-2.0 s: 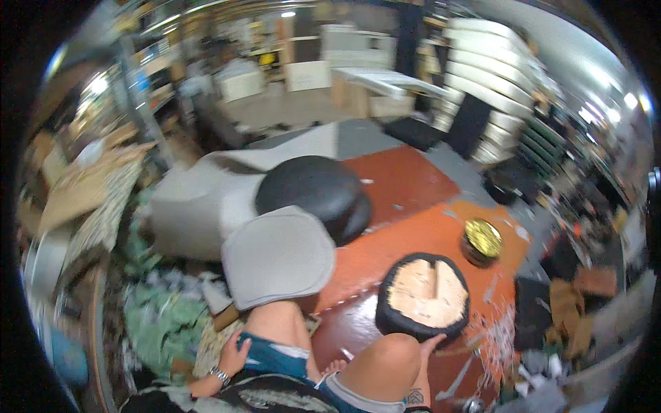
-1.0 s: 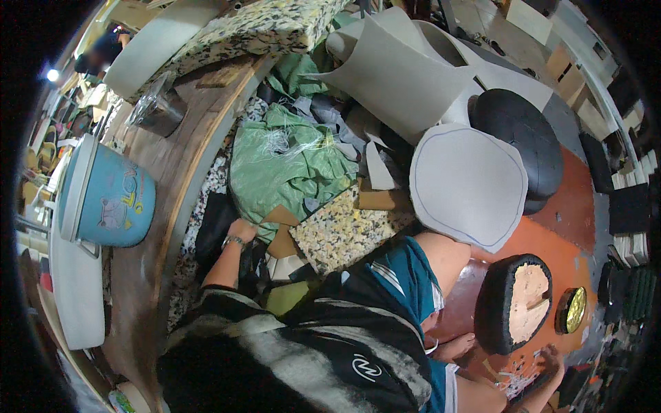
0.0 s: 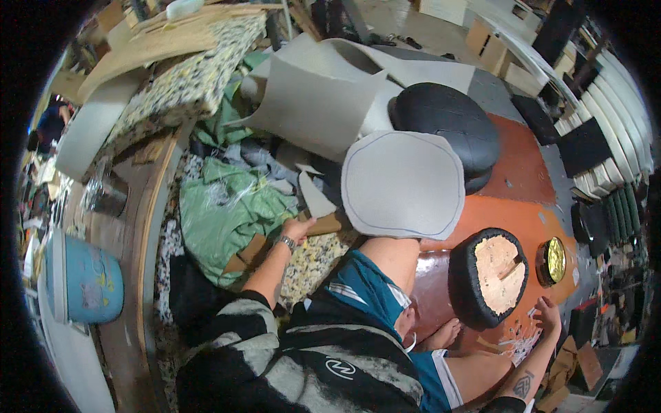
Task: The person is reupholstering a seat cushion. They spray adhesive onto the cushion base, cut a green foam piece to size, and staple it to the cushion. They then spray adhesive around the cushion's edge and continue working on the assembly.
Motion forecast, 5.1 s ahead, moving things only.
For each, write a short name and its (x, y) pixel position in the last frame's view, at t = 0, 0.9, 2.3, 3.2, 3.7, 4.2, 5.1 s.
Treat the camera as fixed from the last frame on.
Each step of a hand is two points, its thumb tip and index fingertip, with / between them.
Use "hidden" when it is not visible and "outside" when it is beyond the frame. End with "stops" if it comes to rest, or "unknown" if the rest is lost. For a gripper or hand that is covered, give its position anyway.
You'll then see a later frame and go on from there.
green sheet with brown backing: (324, 224) (434, 243) (440, 277) (498, 297) (506, 274) (512, 288) (474, 253)
left hand: (312, 218)/(305, 228) (400, 217)/(412, 210) (408, 253)/(414, 246) (475, 293)/(478, 291) (491, 273)/(489, 258) (495, 288)/(495, 286) (464, 236)/(467, 237)
right hand: (539, 298)/(541, 297) (561, 284)/(566, 269) (409, 365)/(408, 367) (501, 302)/(495, 298) (515, 277)/(514, 277) (510, 294)/(508, 293) outside

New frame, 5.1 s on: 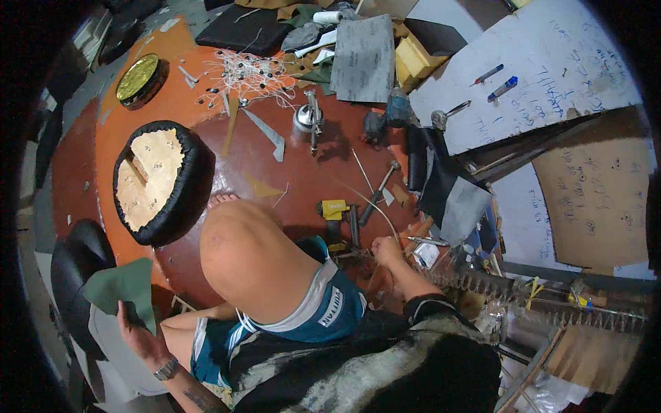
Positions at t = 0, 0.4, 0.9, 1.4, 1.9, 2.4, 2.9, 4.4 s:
green sheet with brown backing: (124, 292) (132, 272) (141, 283) (128, 343) (171, 326) (94, 352) (95, 360) (96, 362)
large metal scissors: (357, 254) (358, 232) (361, 156) (96, 288) (112, 301) (139, 298) (156, 354) (154, 348)
left hand: (121, 308)/(121, 295) (117, 297)/(119, 275) (132, 307)/(127, 277) (137, 367)/(123, 330) (157, 330)/(163, 310) (93, 369)/(84, 349) (95, 380)/(85, 362) (97, 381)/(86, 360)
right hand: (377, 248)/(374, 239) (377, 262)/(369, 245) (332, 191)/(338, 168) (113, 328)/(113, 308) (141, 325)/(130, 307) (159, 323)/(149, 305) (175, 382)/(158, 346) (175, 373)/(172, 352)

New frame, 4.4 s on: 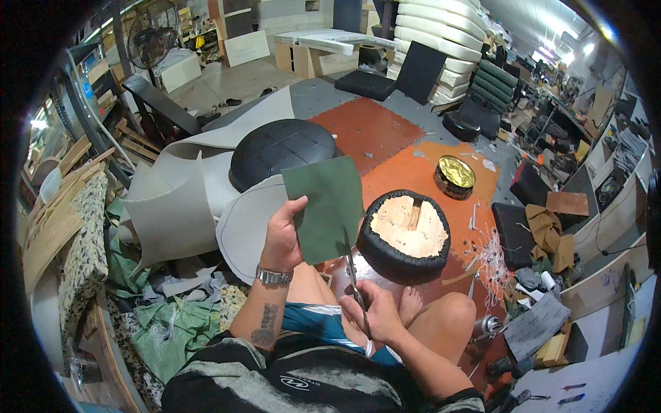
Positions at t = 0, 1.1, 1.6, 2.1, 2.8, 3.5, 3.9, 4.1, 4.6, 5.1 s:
green sheet with brown backing: (325, 206) (337, 218) (335, 222) (340, 233) (301, 232) (247, 251) (258, 247) (257, 248) (258, 249) (252, 256)
large metal scissors: (353, 279) (359, 267) (354, 265) (358, 263) (332, 259) (283, 261) (293, 257) (292, 259) (294, 260) (298, 259)
left hand: (299, 198)/(320, 189) (311, 208)/(335, 202) (311, 215)/(333, 208) (318, 230)/(339, 222) (285, 226)/(306, 219) (231, 234)/(251, 228) (244, 232)/(265, 224) (243, 233)/(263, 227) (245, 233)/(266, 227) (238, 240)/(260, 235)
right hand: (338, 301)/(347, 295) (340, 288)/(348, 283) (337, 288)/(346, 285) (339, 284)/(346, 282) (320, 280)/(329, 277) (281, 274)/(301, 277) (289, 270)/(307, 274) (288, 273)/(306, 276) (290, 272)/(308, 275) (295, 272)/(310, 275)

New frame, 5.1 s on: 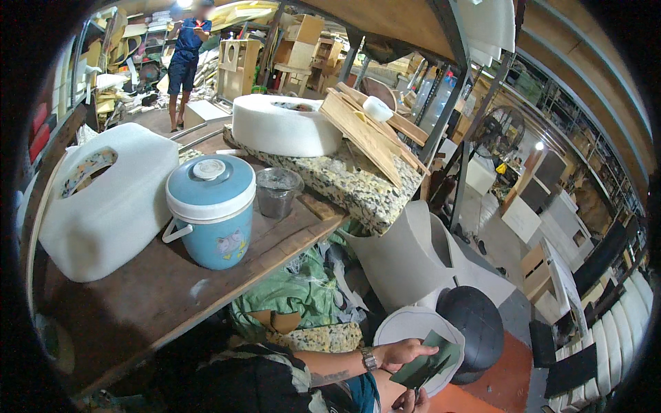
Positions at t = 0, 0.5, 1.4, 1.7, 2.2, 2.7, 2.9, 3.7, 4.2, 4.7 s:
green sheet with brown backing: (427, 360) (424, 363) (421, 367) (428, 374) (424, 376) (423, 378) stops
large metal scissors: (419, 387) (418, 390) (407, 395) (414, 398) (415, 394) (415, 395) (414, 393) (414, 398) stops
left hand: (439, 347)/(443, 359) (434, 352)/(439, 364) (421, 348)/(430, 361) (430, 354)/(439, 367) (426, 356)/(435, 369) (423, 360)/(430, 375) (421, 359)/(429, 374) (423, 365)/(430, 379) (429, 365)/(434, 378) (432, 355)/(435, 362)
right hand: (407, 389)/(407, 400) (409, 389)/(405, 399) (391, 395)/(402, 387) (399, 400)/(404, 395) (399, 398)/(404, 394) (399, 397)/(399, 399) (397, 397)/(396, 401) (399, 400)/(400, 403) (408, 395)/(403, 404) (397, 398)/(398, 403)

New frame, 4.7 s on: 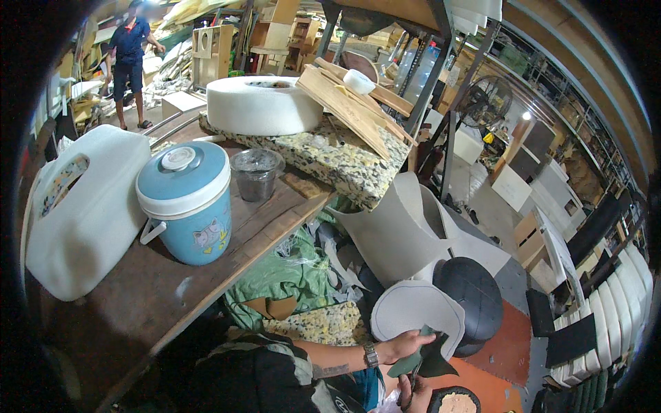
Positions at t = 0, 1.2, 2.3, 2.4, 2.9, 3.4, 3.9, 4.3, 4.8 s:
black seat cushion with plywood base: (454, 402) (454, 402) (454, 402) outside outside outside stops
green sheet with brown backing: (420, 356) hidden (433, 362) (432, 361) (427, 367) outside outside stops
left hand: (433, 332)/(437, 338) outside (448, 361)/(439, 363) (444, 359)/(436, 362) (441, 361)/(435, 364) outside (432, 410)/(428, 408) (434, 410)/(431, 406) (444, 407)/(442, 404)
right hand: (402, 377)/(403, 383) outside outside outside outside outside outside stops

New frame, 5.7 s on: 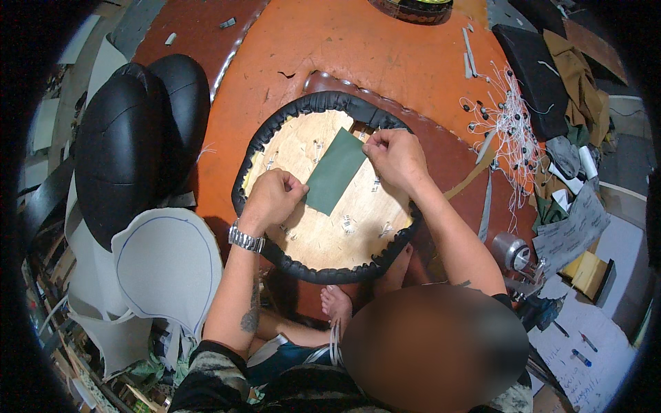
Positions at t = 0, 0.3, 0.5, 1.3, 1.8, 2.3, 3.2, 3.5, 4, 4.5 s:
green sheet with brown backing: (336, 171) (336, 172) (343, 158) hidden hidden (341, 155) (347, 159) (349, 160) (348, 161) hidden
yellow and black pneumatic staple gun: hidden hidden hidden hidden (455, 315) (455, 315) (416, 147) (413, 146) (411, 146) (397, 132)
left hand: (303, 188)/(294, 194) (313, 187)/(300, 163) (361, 197)/(346, 154) unknown
right hand: (367, 149)/(371, 149) (368, 146)/(373, 142) (408, 200)/(412, 189) (422, 325)/(421, 328) (421, 330)/(421, 331) (426, 331)/(426, 332) (407, 169)/(415, 167) (404, 167)/(415, 168) (406, 169)/(417, 163) (391, 154)/(398, 149)

